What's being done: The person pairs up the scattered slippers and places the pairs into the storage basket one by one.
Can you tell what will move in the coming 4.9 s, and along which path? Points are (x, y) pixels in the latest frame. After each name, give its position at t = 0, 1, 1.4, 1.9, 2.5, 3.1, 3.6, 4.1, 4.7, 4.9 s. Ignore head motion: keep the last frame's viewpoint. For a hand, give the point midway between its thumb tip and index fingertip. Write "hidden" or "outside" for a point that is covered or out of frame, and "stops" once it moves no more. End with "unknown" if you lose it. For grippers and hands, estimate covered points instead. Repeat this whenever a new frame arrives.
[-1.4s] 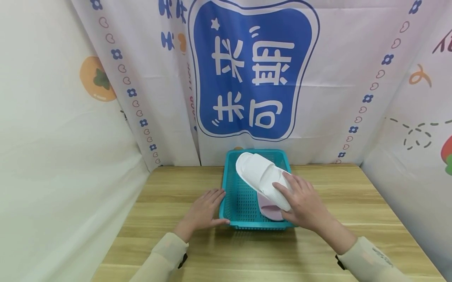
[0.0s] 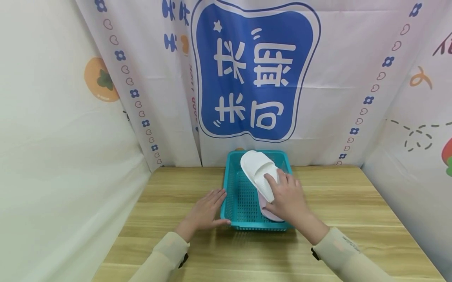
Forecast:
pair of white slippers: (263, 177) (260, 178) (259, 180) (257, 182) (254, 184) (251, 187) (249, 189) (248, 191) stops
right hand: (258, 190) (252, 184) (249, 183) (245, 182) (239, 182) (236, 182) (233, 182) (233, 183) stops

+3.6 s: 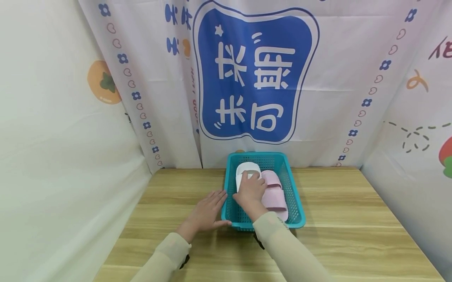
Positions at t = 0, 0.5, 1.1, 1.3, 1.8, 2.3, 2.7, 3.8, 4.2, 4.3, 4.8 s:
right hand: (234, 183) (234, 185) (233, 186) (232, 187) (231, 189) (232, 189) (232, 186) (238, 177) (242, 173) (244, 172) (251, 169)

